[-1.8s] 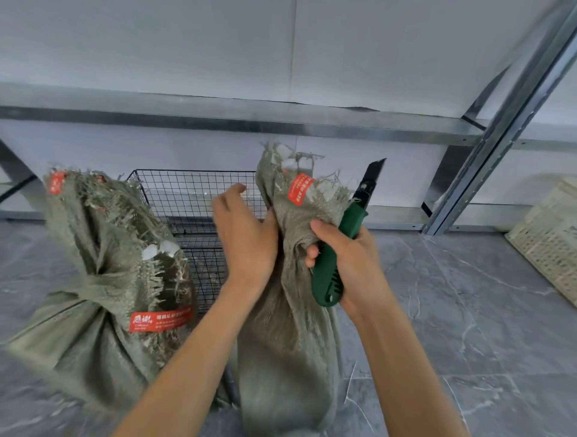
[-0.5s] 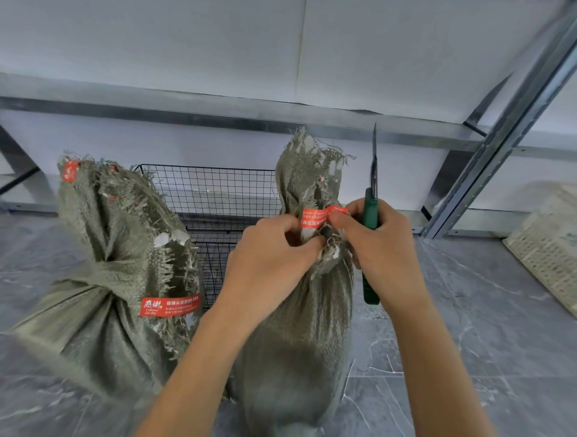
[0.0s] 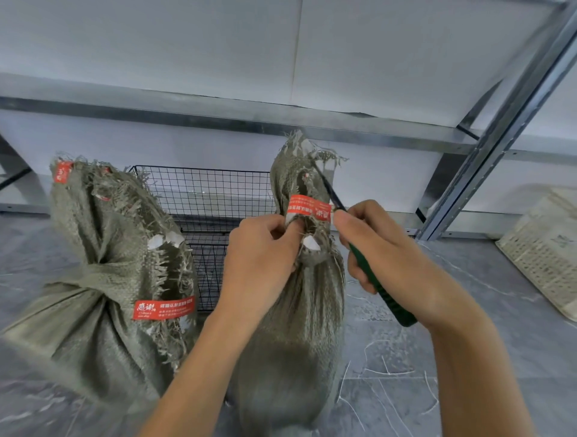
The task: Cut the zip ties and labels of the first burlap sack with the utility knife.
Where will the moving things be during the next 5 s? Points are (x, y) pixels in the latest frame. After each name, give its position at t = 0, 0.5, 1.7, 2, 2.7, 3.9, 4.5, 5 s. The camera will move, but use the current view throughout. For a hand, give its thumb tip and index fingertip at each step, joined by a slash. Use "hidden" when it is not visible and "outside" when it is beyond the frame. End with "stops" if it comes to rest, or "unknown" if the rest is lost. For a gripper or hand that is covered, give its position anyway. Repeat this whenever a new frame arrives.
green utility knife: (361, 257) (372, 290) (377, 278) (375, 275) (357, 258) (313, 262) (314, 259) (356, 279)
left hand: (300, 214)/(289, 251) (299, 214)/(292, 220) (316, 211)/(309, 223) (329, 214)/(323, 226) (326, 168)/(330, 205) (271, 180)/(282, 218) (266, 178)/(279, 209) (248, 168)/(262, 193)
right hand: (331, 212)/(341, 235) (344, 248)/(350, 289) (352, 234)/(356, 272) (348, 228)/(348, 257) (344, 213)/(334, 252) (306, 222)/(297, 257) (305, 222)/(298, 257) (327, 251)/(322, 280)

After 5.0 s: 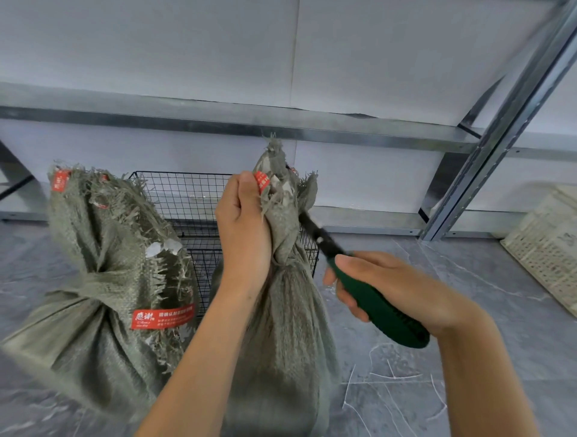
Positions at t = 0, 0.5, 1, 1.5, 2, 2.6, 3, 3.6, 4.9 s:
green utility knife: (358, 285) (331, 249) (347, 244) (373, 240) (368, 238) (353, 242) (359, 242) (369, 235) (379, 249)
gray-green woven sack: (284, 315) (288, 324) (291, 322) (295, 320) (293, 319) (293, 321) (295, 322) (296, 321) (299, 325)
left hand: (245, 173)/(260, 198) (294, 215)/(298, 187) (300, 215)/(301, 230) (263, 234)/(281, 216) (255, 232)/(257, 207) (275, 222)/(271, 225) (279, 228)/(284, 202) (264, 239)/(263, 205) (292, 220)/(273, 202)
right hand: (327, 256)/(323, 286) (301, 216)/(288, 234) (315, 221)/(309, 218) (346, 243)/(343, 219) (342, 240)/(347, 234) (325, 237)/(329, 237) (331, 233)/(331, 233) (343, 221)/(356, 229) (342, 228)/(346, 230)

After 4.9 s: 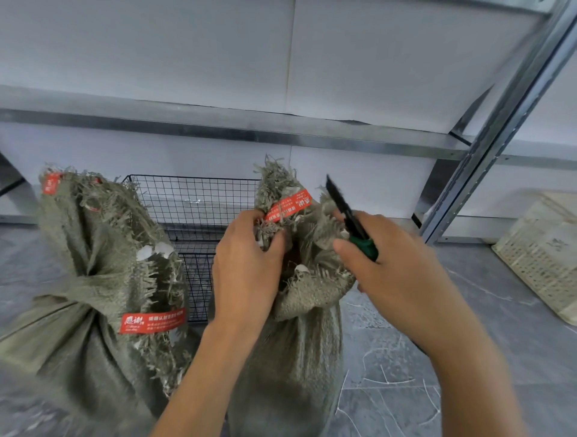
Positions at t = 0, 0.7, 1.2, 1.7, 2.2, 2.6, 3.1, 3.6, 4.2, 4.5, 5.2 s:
green utility knife: (368, 252) (317, 296) (380, 250) (322, 281) (322, 278) (318, 272) (315, 263) (321, 262) (312, 275) (306, 292) (283, 304)
gray-green woven sack: (290, 329) (271, 338) (277, 332) (275, 333) (278, 333) (277, 332) (278, 334) (276, 334) (272, 341) (266, 345) (256, 352)
left hand: (284, 223)/(265, 206) (270, 226)/(259, 213) (269, 222)/(254, 204) (268, 220)/(261, 206) (273, 219)/(265, 204) (274, 218)/(266, 203) (273, 205)/(277, 205) (282, 209)/(287, 216) (273, 198)/(265, 199) (262, 190)/(288, 210) (240, 197)/(242, 239)
right hand: (332, 232)/(336, 234) (293, 277)/(290, 286) (344, 219)/(337, 211) (291, 268)/(299, 283) (290, 265)/(299, 278) (290, 258)/(299, 271) (287, 242)/(290, 258) (289, 238)/(291, 248) (273, 250)/(279, 273) (268, 248)/(273, 275) (246, 250)/(254, 279)

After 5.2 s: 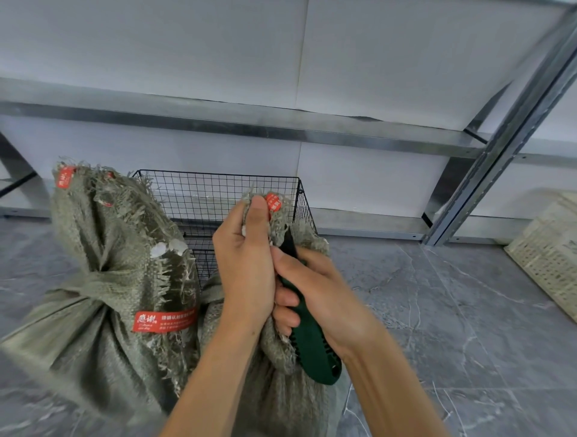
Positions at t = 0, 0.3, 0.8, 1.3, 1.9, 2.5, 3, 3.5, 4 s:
green utility knife: (302, 306) (301, 305) (323, 305) (334, 306) (327, 304) (300, 310) (316, 295) (387, 273) (365, 276)
gray-green woven sack: (275, 356) (276, 354) (282, 349) (282, 350) (285, 355) (276, 360) (281, 348) (277, 327) (277, 323)
left hand: (258, 194)/(260, 237) (257, 197)/(259, 238) (266, 188)/(273, 174) (278, 194)/(295, 192) (285, 195)/(311, 205) (254, 201)/(266, 226) (242, 193)/(260, 199) (219, 162)/(233, 162) (225, 202)/(259, 203)
right hand: (264, 249)/(272, 279) (265, 249)/(273, 279) (275, 256)/(297, 279) (279, 267)/(303, 289) (278, 252)/(293, 277) (267, 245)/(267, 274) (274, 262)/(290, 280) (341, 242)/(346, 226) (333, 244)/(338, 260)

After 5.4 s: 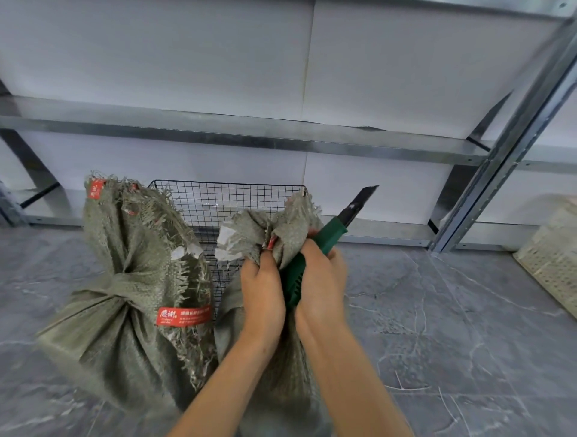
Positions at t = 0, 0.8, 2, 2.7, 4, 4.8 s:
green utility knife: (323, 243) (319, 280) (473, 314) (398, 380) (402, 413) (402, 413)
gray-green woven sack: (279, 338) (291, 336) (307, 336) (319, 327) (320, 322) (308, 328)
left hand: (266, 249)/(277, 247) (283, 233)/(279, 215) (324, 269)/(321, 255) (332, 275)/(332, 257) (347, 259)/(340, 238) (339, 244)/(327, 251)
right hand: (290, 241)/(291, 233) (285, 259)/(292, 274) (369, 257)/(366, 259) (379, 384)/(386, 386) (372, 333)/(373, 332) (289, 284)/(306, 241)

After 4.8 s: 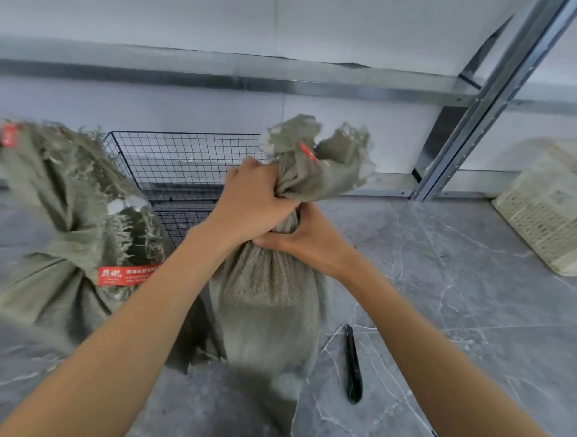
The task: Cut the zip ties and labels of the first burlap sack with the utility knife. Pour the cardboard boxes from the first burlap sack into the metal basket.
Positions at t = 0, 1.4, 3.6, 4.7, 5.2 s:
gray-green woven sack: (270, 279) (305, 192) hidden outside outside
left hand: (303, 190)/(291, 198) (314, 37)/(308, 31) unknown
right hand: (246, 235)/(268, 189) (329, 104)/(348, 112) unknown

